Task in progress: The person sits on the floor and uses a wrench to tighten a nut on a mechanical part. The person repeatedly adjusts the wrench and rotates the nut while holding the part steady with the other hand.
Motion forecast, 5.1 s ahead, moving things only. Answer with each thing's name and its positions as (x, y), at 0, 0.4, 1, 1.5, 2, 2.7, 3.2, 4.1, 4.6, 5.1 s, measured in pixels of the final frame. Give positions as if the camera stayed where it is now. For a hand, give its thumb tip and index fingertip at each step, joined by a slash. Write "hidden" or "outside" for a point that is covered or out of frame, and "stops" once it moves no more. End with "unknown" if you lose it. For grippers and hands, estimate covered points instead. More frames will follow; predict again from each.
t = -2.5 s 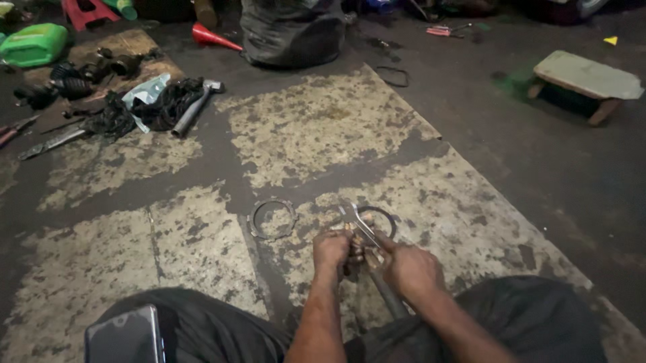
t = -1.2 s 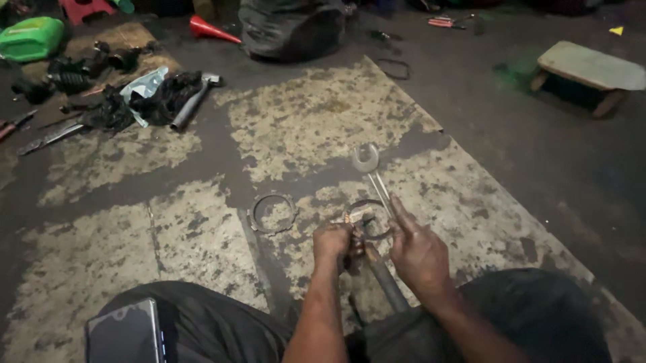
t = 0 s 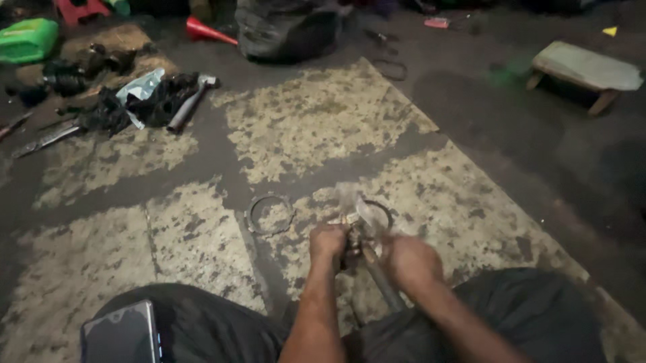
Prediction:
silver open-end wrench: (374, 226) (374, 230) (377, 210) (370, 235) (374, 226) (379, 225) (383, 200) (373, 231) (379, 202) (371, 235)
right hand: (385, 248)/(382, 239) (387, 245)/(381, 225) (397, 243)/(391, 209) (387, 257)/(380, 243) (388, 247)/(380, 222) (392, 244)/(390, 220) (393, 229)/(392, 202) (386, 248)/(384, 224) (388, 232)/(388, 202) (383, 251)/(375, 226)

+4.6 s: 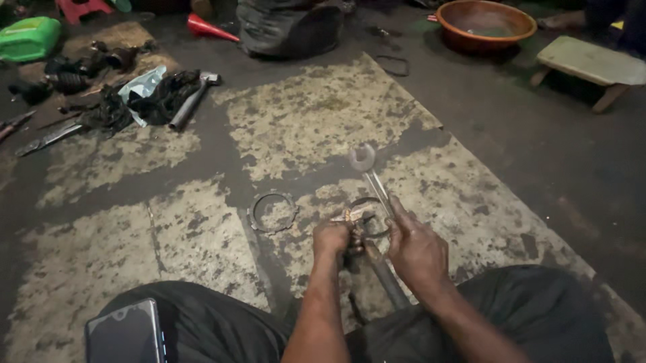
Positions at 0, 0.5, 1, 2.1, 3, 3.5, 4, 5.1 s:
silver open-end wrench: (384, 199) (375, 232) (385, 205) (375, 226) (380, 224) (381, 220) (399, 189) (389, 197)
right hand: (393, 228)/(393, 198) (388, 248)/(379, 222) (401, 231)/(398, 208) (389, 240)/(383, 220) (391, 240)/(391, 236) (392, 236)/(391, 218) (406, 220)/(411, 199) (397, 229)/(398, 200)

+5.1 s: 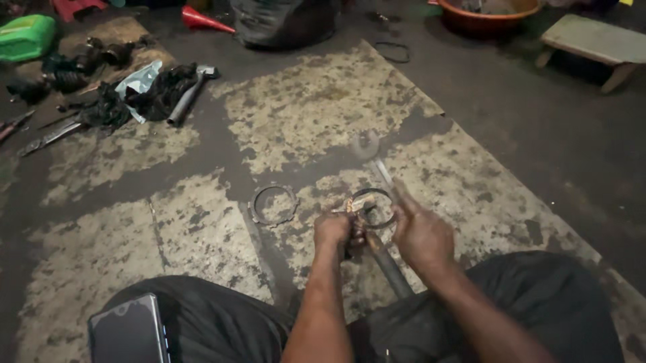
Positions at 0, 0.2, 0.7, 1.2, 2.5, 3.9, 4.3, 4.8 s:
silver open-end wrench: (390, 185) (382, 209) (384, 193) (384, 215) (426, 230) (427, 228) (429, 209) (392, 209)
left hand: (350, 217)/(352, 220) (351, 215)/(347, 216) (353, 215)/(354, 220) (352, 211)/(343, 204) (352, 213)/(353, 223) stops
right hand: (398, 217)/(399, 188) (398, 230)/(392, 202) (397, 220)/(402, 216) (392, 231)/(388, 206) (418, 246)/(427, 236) (424, 242)/(433, 225) (424, 214)/(423, 215) (405, 225)/(406, 220)

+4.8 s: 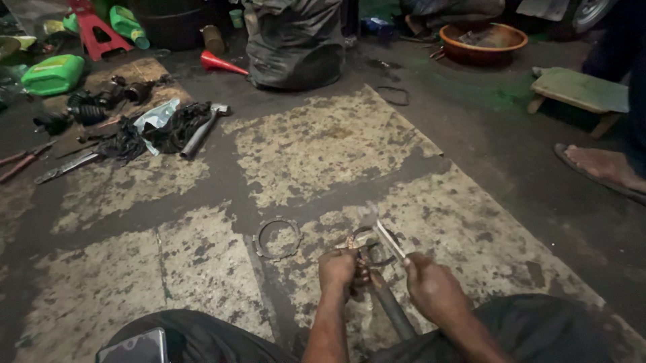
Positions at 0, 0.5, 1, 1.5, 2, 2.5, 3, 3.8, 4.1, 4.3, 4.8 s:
silver open-end wrench: (395, 248) (398, 217) (385, 255) (389, 227) (385, 249) (383, 245) (389, 218) (382, 235) (390, 220) (380, 257) (390, 220)
right hand: (407, 264)/(408, 259) (409, 250)/(408, 242) (398, 264)/(396, 258) (401, 257)/(400, 243) (393, 267)/(390, 241) (396, 264)/(393, 242) (398, 259)/(396, 231) (397, 266)/(389, 240) (403, 258)/(400, 228) (395, 276)/(386, 247) (401, 254)/(400, 226)

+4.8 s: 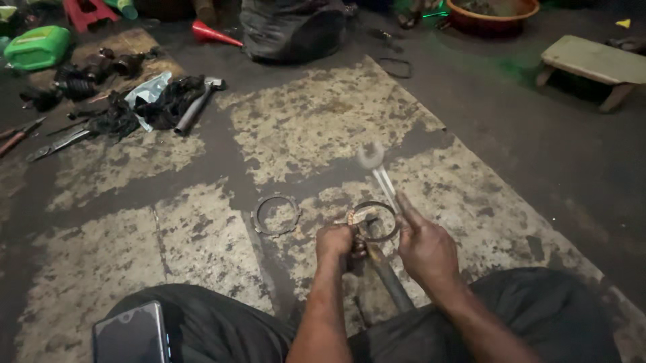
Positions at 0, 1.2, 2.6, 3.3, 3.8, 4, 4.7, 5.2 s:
silver open-end wrench: (391, 195) (385, 221) (391, 216) (385, 216) (391, 199) (378, 237) (380, 233) (391, 199)
right hand: (401, 228)/(401, 201) (400, 243)/(396, 217) (403, 237)/(399, 215) (400, 244)/(393, 217) (404, 235)/(401, 206) (393, 256)/(385, 230) (395, 249)/(389, 223) (403, 234)/(400, 205)

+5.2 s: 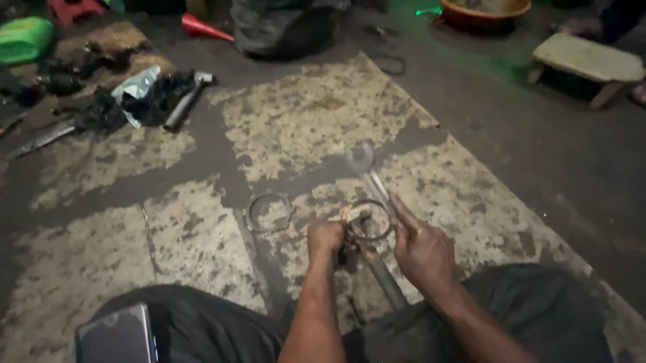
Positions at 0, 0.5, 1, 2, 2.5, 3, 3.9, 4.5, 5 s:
silver open-end wrench: (383, 194) (371, 228) (386, 194) (376, 225) (387, 216) (382, 205) (376, 235) (383, 193) (372, 231)
left hand: (343, 226)/(339, 232) (341, 226)/(334, 231) (344, 222)/(346, 231) (341, 226)/(347, 227) (346, 227)/(353, 233) (348, 224)/(348, 231) (347, 221)/(347, 231) (344, 217)/(346, 230) (342, 224)/(338, 234)
right hand: (394, 229)/(392, 200) (389, 244)/(383, 228) (394, 228)/(391, 209) (392, 242)/(384, 219) (398, 239)/(392, 220) (395, 233)/(393, 214) (390, 246)/(387, 230) (396, 228)/(396, 204) (385, 238)/(381, 216)

